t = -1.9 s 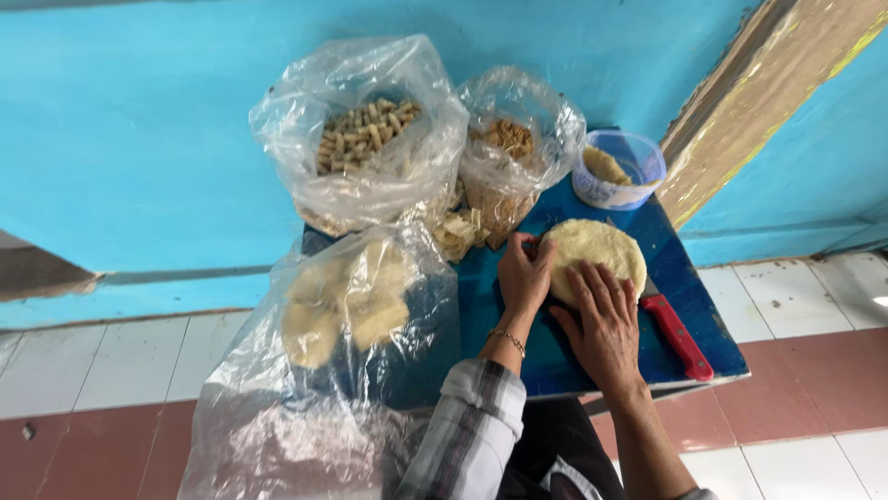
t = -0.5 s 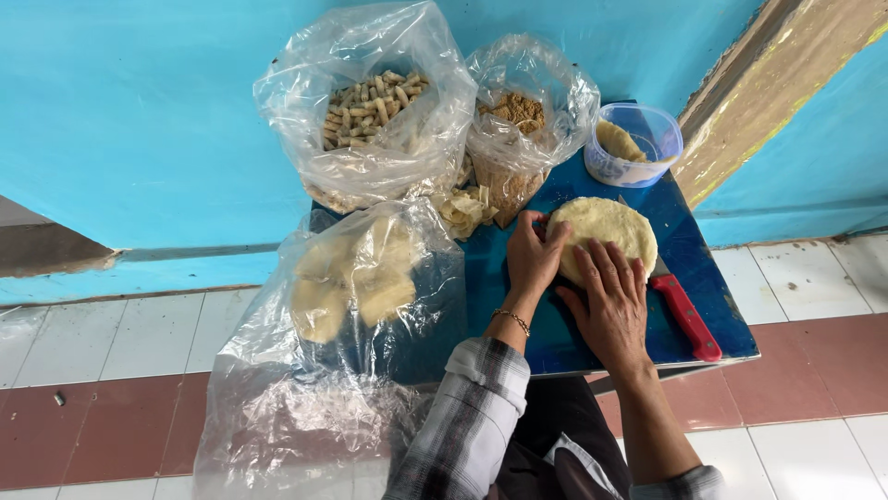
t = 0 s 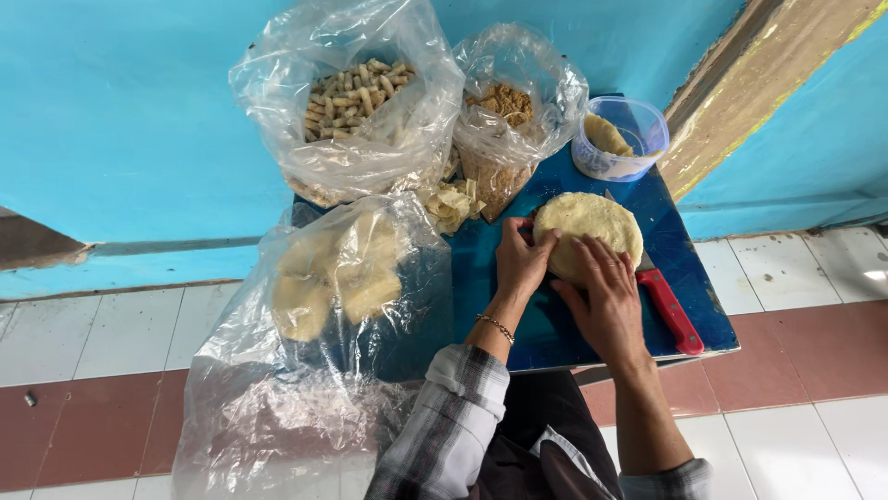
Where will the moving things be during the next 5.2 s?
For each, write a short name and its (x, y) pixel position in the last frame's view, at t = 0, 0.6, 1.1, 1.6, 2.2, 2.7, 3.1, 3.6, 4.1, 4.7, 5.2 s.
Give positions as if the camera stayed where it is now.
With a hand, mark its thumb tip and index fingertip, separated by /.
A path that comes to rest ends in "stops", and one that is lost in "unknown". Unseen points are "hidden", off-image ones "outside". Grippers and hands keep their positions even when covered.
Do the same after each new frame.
stack of pale yellow pastry wrappers: (588, 236) (589, 222) (599, 235) (605, 232) (646, 254) (649, 225) (678, 182) (672, 129) (620, 77) (591, 90) (576, 110)
red-handled kitchen knife: (648, 275) (691, 265) (676, 245) (655, 262) (640, 191) (640, 191) (640, 191) (640, 191) (640, 191) (628, 188) (583, 199)
left hand: (562, 227)/(531, 223) (572, 222)/(540, 205) (581, 233)/(548, 229) (582, 232)/(566, 216) (627, 254)/(616, 229) (626, 202)/(604, 202) (664, 148)/(638, 161) (654, 129)/(629, 109) (602, 93)/(577, 87) (577, 102)/(557, 89) (562, 115)/(544, 110)
right hand: (558, 283)/(577, 242) (685, 276)/(707, 258) (665, 259)/(689, 252) (649, 269)/(674, 252) (665, 267)/(659, 205) (682, 199)/(673, 209) (702, 154)/(701, 164) (691, 111)/(694, 117) (635, 62)/(632, 60) (624, 127)/(634, 111) (610, 151)/(605, 124)

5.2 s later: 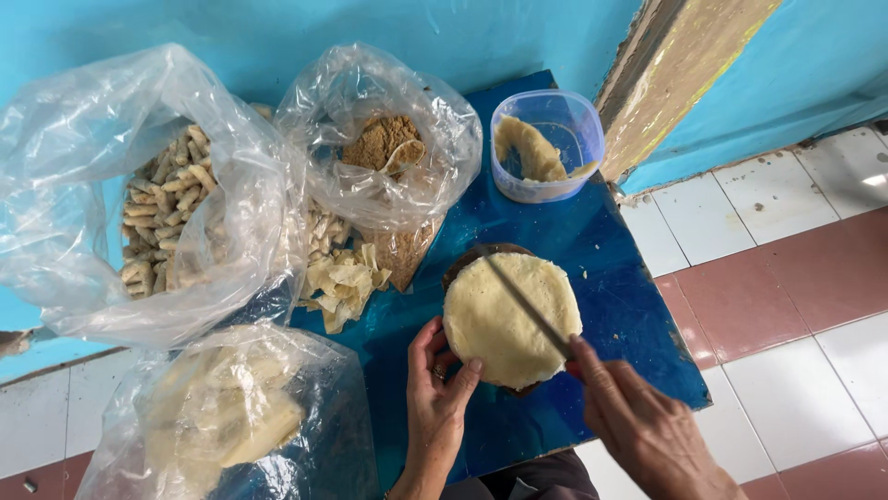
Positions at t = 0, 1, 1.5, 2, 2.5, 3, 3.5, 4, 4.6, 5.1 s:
stack of pale yellow pastry wrappers: (511, 319) (480, 347) (522, 358) (492, 345) (489, 365) (477, 358) (480, 387) (486, 410) (484, 419) (485, 423)
red-handled kitchen knife: (561, 344) (488, 376) (507, 337) (475, 304) (483, 309) (496, 324) (504, 339) (517, 368) (522, 383) (545, 411)
left hand: (480, 358)/(446, 316) (440, 391)/(399, 345) (498, 361)/(517, 321) (475, 344)/(492, 319) (477, 378)/(487, 333) (459, 372)/(475, 330) (466, 400)/(482, 353) (489, 449)/(501, 391) (487, 457)/(504, 398) (487, 460)/(501, 399)
right hand: (595, 398)/(575, 338) (546, 422)/(508, 362) (583, 434)/(543, 367) (501, 423)/(495, 346) (504, 433)/(495, 361) (526, 444)/(495, 391) (536, 468)/(504, 421) outside/(535, 475) outside outside

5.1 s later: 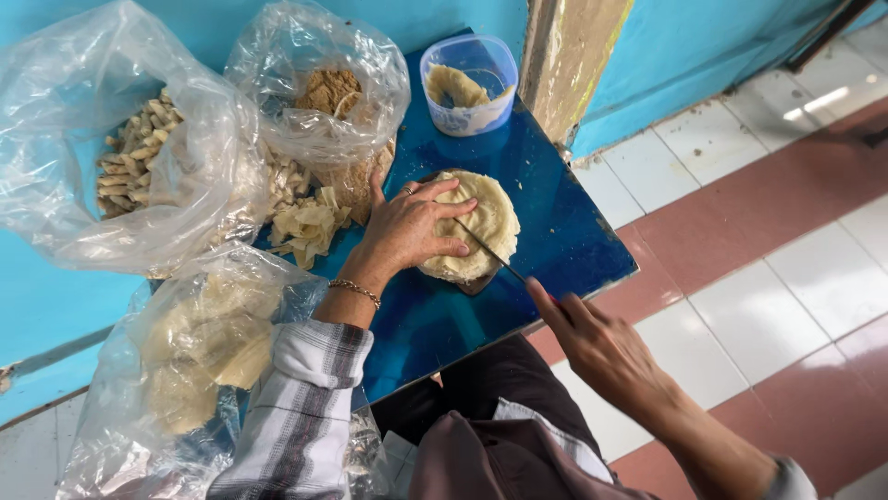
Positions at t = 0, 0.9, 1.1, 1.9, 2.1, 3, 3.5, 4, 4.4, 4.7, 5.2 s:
stack of pale yellow pastry wrappers: (463, 226) (473, 225) (473, 224) (471, 226) (473, 233) (477, 240) (478, 247) (469, 264) (483, 256) (479, 242) (479, 235)
red-handled kitchen knife: (526, 282) (515, 241) (506, 237) (496, 240) (509, 254) (488, 251) (505, 276) (585, 404) (531, 283) (524, 258) (482, 230)
left hand: (469, 255)/(474, 207) (445, 229)/(414, 229) (443, 224)/(419, 225) (440, 227)/(418, 224) (439, 231)/(415, 226) (462, 241)/(418, 210) (464, 255)/(482, 227) (456, 270)/(448, 234) (462, 252)/(435, 250) (447, 244)/(432, 233) (445, 234)/(434, 227)
right hand: (577, 322)/(537, 278) (552, 274)/(523, 233) (543, 265)/(514, 229) (534, 264)/(497, 222) (557, 286)/(519, 246) (517, 292)/(499, 243) (544, 318)/(516, 273) (656, 473)/(600, 402) (546, 319)/(537, 277) (542, 296)/(529, 251) (515, 263)/(492, 211)

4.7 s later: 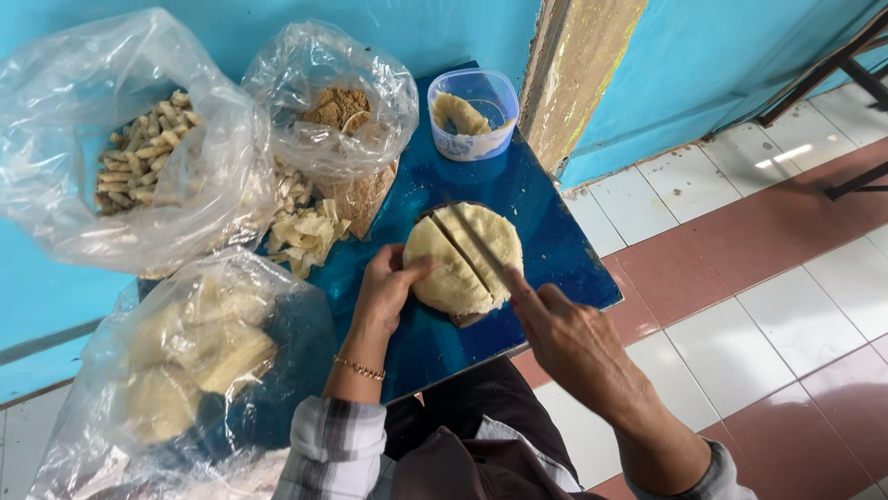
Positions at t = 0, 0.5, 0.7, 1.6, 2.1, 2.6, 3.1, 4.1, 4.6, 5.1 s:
stack of pale yellow pastry wrappers: (462, 258) (462, 251) (457, 253) (442, 265) (440, 269) (436, 274) (437, 262) (443, 318) (479, 383) (511, 286)
red-handled kitchen knife: (505, 276) (466, 246) (477, 275) (524, 386) (550, 407) (493, 294) (475, 275) (525, 245) stops
left hand: (431, 258)/(416, 247) (429, 248)/(419, 240) (426, 250)/(413, 241) (409, 266)/(398, 253) (405, 270)/(400, 255) (392, 278)/(396, 264) (393, 271)/(391, 257) (473, 304)/(460, 250) (500, 383)/(498, 312) (469, 286)/(469, 266)
right hand: (520, 314)/(510, 269) (496, 280)/(477, 228) (506, 309)/(484, 257) (572, 457)/(538, 392) (586, 461)/(560, 418) (527, 351)/(508, 295) (524, 309)/(483, 266) (472, 330)/(467, 231) (499, 386)/(493, 342) (558, 289)/(552, 278)

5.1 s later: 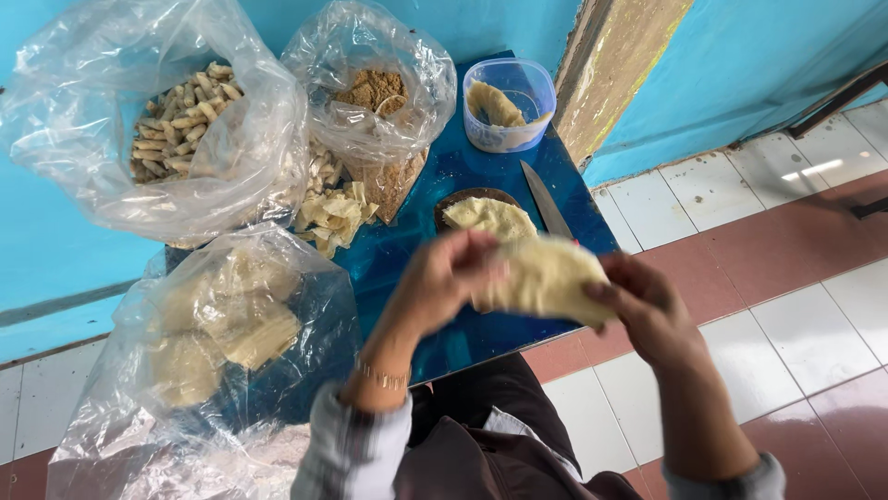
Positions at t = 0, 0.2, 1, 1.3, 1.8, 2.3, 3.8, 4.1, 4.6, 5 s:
stack of pale yellow pastry wrappers: (544, 279) (505, 227) (504, 237) (504, 242) (485, 234) (478, 235) stops
red-handled kitchen knife: (561, 231) (561, 231) (561, 231) (561, 231) (561, 231) (554, 251) (568, 273) (559, 275) (490, 279) (489, 278)
left hand: (503, 276)/(502, 256) (488, 187)/(481, 174) (495, 225)/(457, 206) (490, 235)/(467, 206) (462, 237)/(436, 227) (453, 233)/(427, 226) (492, 266)/(470, 199) (501, 262)/(482, 196) (464, 249)/(443, 208) (446, 244)/(412, 235)
right hand: (592, 285)/(584, 274) (544, 235)/(552, 221) (528, 255)/(538, 252) (521, 262)/(537, 254) (514, 217)/(515, 196) (550, 290)/(566, 249) (571, 305)/(577, 265) (562, 308)/(569, 268) (506, 324)/(503, 279) (503, 323)/(499, 277)

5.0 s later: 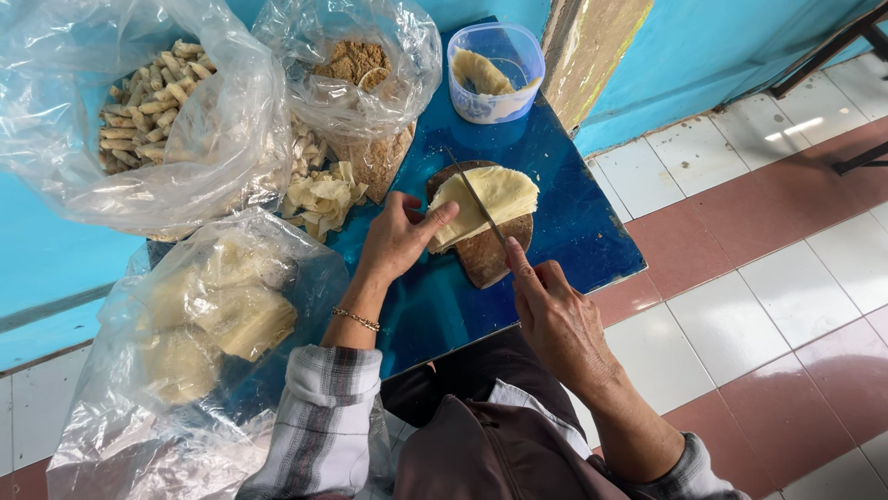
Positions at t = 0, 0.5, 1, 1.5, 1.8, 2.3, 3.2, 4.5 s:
stack of pale yellow pastry wrappers: (481, 204) (484, 205) (484, 200) (484, 202) (481, 205) (483, 220) (480, 222) (469, 185)
red-handled kitchen knife: (504, 242) (510, 240) (504, 243) (497, 229) (505, 237) (498, 231) (491, 241) (474, 219)
left hand: (454, 213)/(416, 208) (466, 219)/(433, 211) (467, 202)/(450, 185) (468, 206)/(448, 195) (469, 211)/(453, 179) (468, 242)/(507, 213) (465, 249)/(500, 225) (479, 180)/(488, 157)
right hand: (517, 287)/(512, 241) (529, 289)/(521, 241) (527, 291)/(520, 238) (516, 269)/(507, 219) (531, 282)/(517, 233) (527, 276)/(507, 227) (517, 292)/(501, 234) (495, 263)/(481, 209)

